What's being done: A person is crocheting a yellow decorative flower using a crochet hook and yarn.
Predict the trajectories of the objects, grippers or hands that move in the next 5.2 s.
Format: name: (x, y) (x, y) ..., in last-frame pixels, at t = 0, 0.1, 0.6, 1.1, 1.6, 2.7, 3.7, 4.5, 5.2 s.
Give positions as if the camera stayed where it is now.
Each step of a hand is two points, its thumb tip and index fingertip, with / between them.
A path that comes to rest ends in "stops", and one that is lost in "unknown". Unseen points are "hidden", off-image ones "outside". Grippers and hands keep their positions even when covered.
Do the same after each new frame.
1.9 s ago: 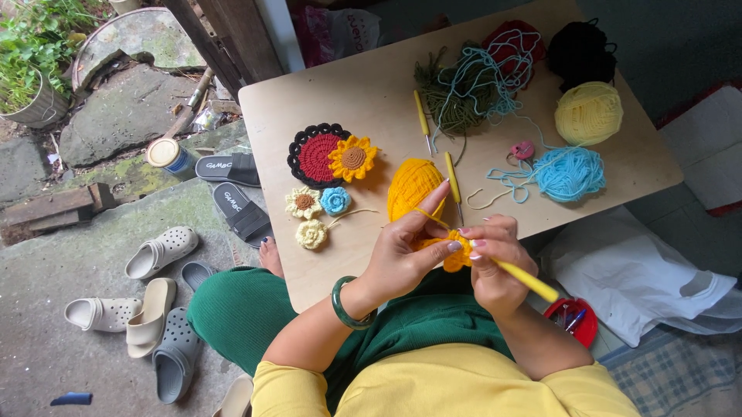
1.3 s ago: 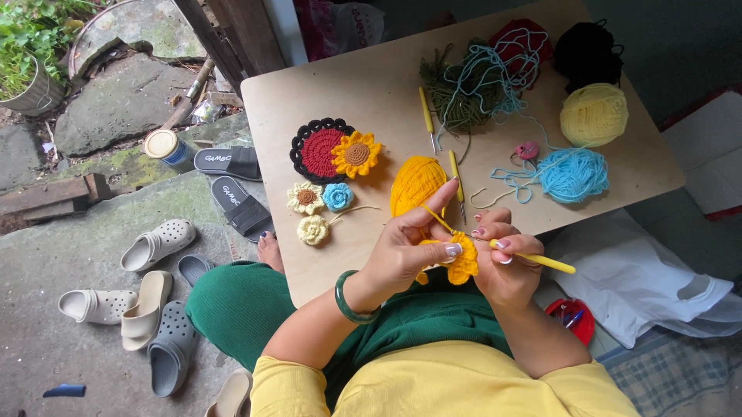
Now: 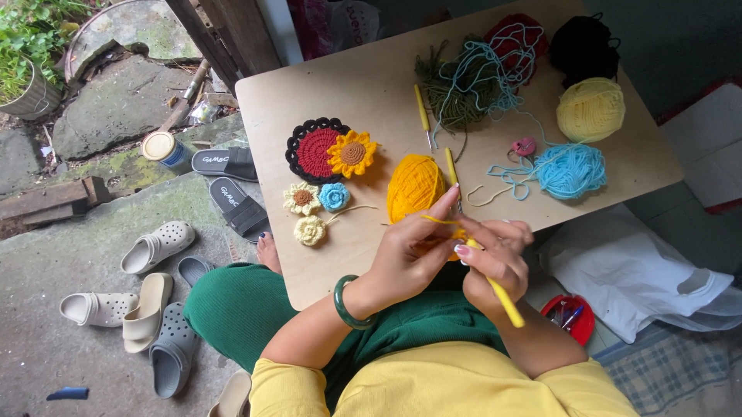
yellow-handled crochet hook: (494, 281) (498, 283) (523, 223) (500, 278) (528, 220) (530, 244) (494, 297) (538, 242) (530, 255)
yellow crochet flower in progress: (450, 243) (461, 249) (447, 260) (453, 252) (449, 249) (459, 256) (449, 274) (438, 262) (471, 254)
left hand: (458, 245)/(456, 208) (463, 249)/(457, 194) (443, 250)/(454, 239) (465, 250)/(458, 186) (446, 241)/(460, 204) (456, 249)/(451, 194) (475, 263)/(471, 207) (451, 257)/(452, 195) (465, 244)/(463, 192)
right hand: (466, 260)/(456, 262) (487, 268)/(467, 269) (504, 234)/(493, 234) (466, 250)/(463, 256) (507, 230)/(498, 231) (502, 248)/(504, 248) (466, 268)/(468, 283) (513, 248)/(508, 248) (504, 249)/(497, 253)

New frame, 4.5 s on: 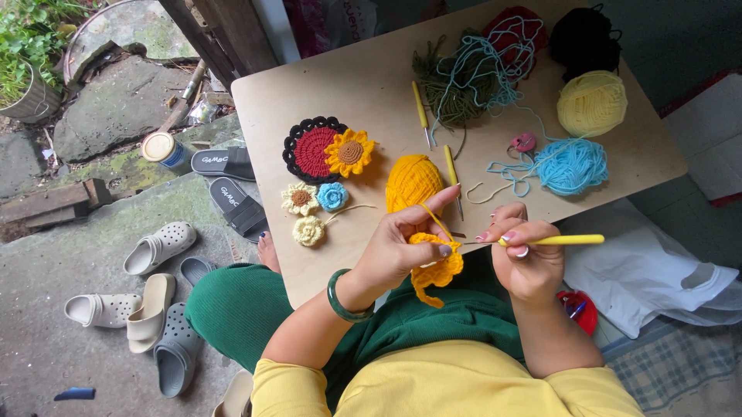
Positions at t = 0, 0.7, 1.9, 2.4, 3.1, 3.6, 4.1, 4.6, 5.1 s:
yellow-handled crochet hook: (538, 241) (530, 254) (535, 225) (519, 257) (536, 245) (529, 230) (505, 285) (532, 239) (530, 267)
yellow crochet flower in progress: (437, 262) (470, 253) (447, 249) (456, 247) (447, 255) (460, 250) (457, 260) (434, 266) (475, 253)
left hand: (450, 257)/(450, 194) (464, 244)/(461, 191) (444, 238)/(459, 194) (462, 238)/(463, 200) (452, 249)/(460, 211) (459, 243)/(466, 202) (467, 255)/(470, 212) (445, 254)/(459, 216) (464, 243)/(472, 215)
right hand: (513, 247)/(508, 247) (504, 248)/(496, 252) (511, 235)/(496, 236) (487, 247)/(474, 247) (505, 247)/(506, 251) (515, 235)/(507, 230) (475, 267)/(472, 270) (510, 244)/(505, 245) (502, 252)/(494, 254)

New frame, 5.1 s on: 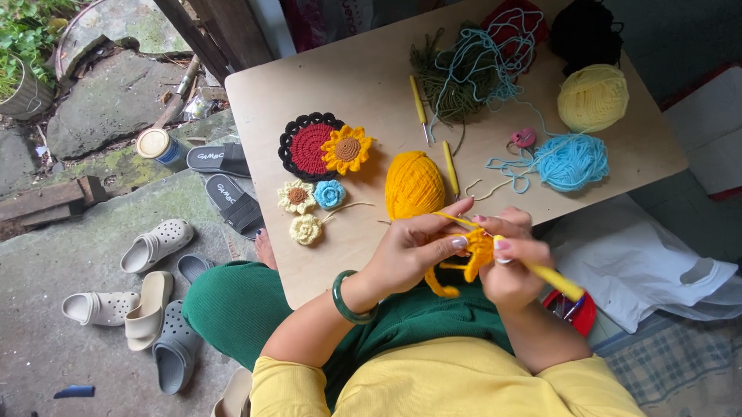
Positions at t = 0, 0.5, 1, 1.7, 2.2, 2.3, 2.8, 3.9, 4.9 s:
yellow-handled crochet hook: (531, 265) (540, 232) (532, 248) (521, 231) (516, 272) (524, 241) (543, 240) (536, 235) (527, 216)
yellow crochet flower in progress: (474, 251) (445, 258) (460, 253) (451, 245) (456, 252) (448, 250) (436, 251) (431, 252) (443, 255)
left hand: (463, 241)/(472, 213) (447, 237)/(467, 217) (455, 241)/(468, 191) (460, 238)/(464, 214) (468, 244)/(472, 229) (456, 242)/(469, 205) (445, 244)/(461, 224) (448, 246)/(460, 205) (448, 232)/(468, 209)
right hand: (502, 251)/(494, 252) (503, 242)/(489, 241) (492, 244)/(482, 245) (502, 233)/(495, 230) (479, 260)/(475, 260) (495, 247)/(493, 244) (512, 243)/(511, 247) (509, 239)/(505, 242) (506, 228)/(496, 230)

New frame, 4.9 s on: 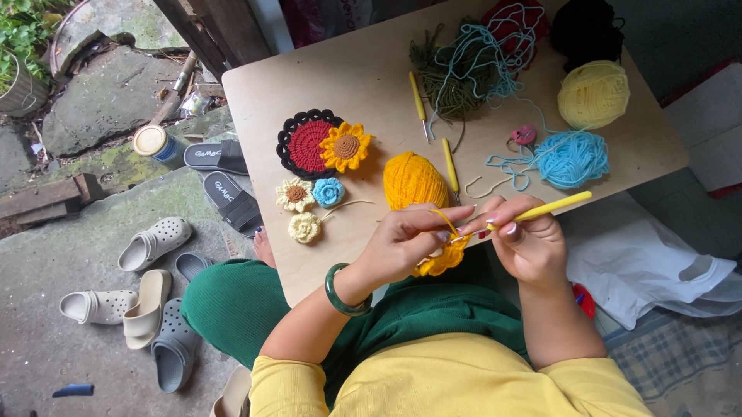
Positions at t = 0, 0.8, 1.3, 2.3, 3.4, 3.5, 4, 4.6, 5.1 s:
yellow-handled crochet hook: (526, 215) (538, 239) (525, 218) (546, 246) (544, 229) (544, 239) (538, 232) (532, 241) (500, 283)
yellow crochet flower in progress: (442, 255) (450, 256) (449, 241) (449, 251) (440, 259) (438, 257) (445, 257) (449, 252) (448, 248)
left hand: (447, 232)/(467, 209) (444, 235)/(467, 209) (459, 246)/(468, 218) (456, 247)/(463, 218) (445, 251)/(468, 220) (444, 250)/(467, 218) (448, 251)/(471, 224) (460, 243)/(466, 222) (460, 247)/(463, 214)
right hand: (505, 227)/(495, 229) (509, 244)/(492, 241) (517, 227)/(507, 227) (515, 249)/(512, 250) (518, 236)/(516, 240) (518, 244)/(510, 243) (518, 242)/(514, 239) (513, 243)/(505, 243) (471, 259)/(465, 263)

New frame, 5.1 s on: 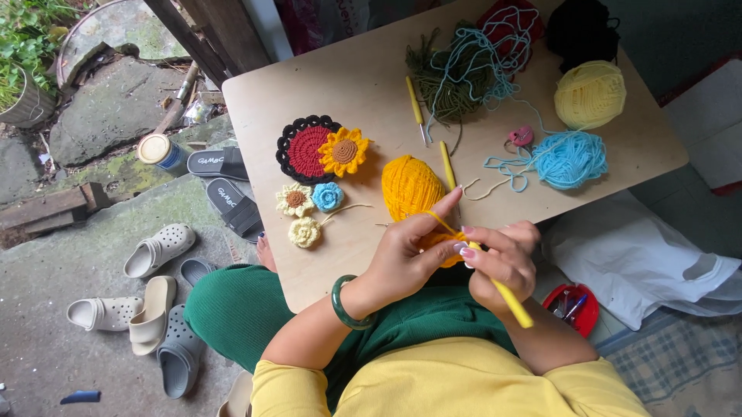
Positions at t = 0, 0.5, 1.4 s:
yellow-handled crochet hook: (499, 284) (511, 275) (523, 222)
yellow crochet flower in progress: (446, 249) (445, 241) (431, 246)
left hand: (458, 248)/(461, 215) (463, 247)/(446, 184) (446, 245)/(452, 191)
right hand: (470, 260)/(464, 264) (482, 256)/(472, 261) (509, 232)/(501, 229)

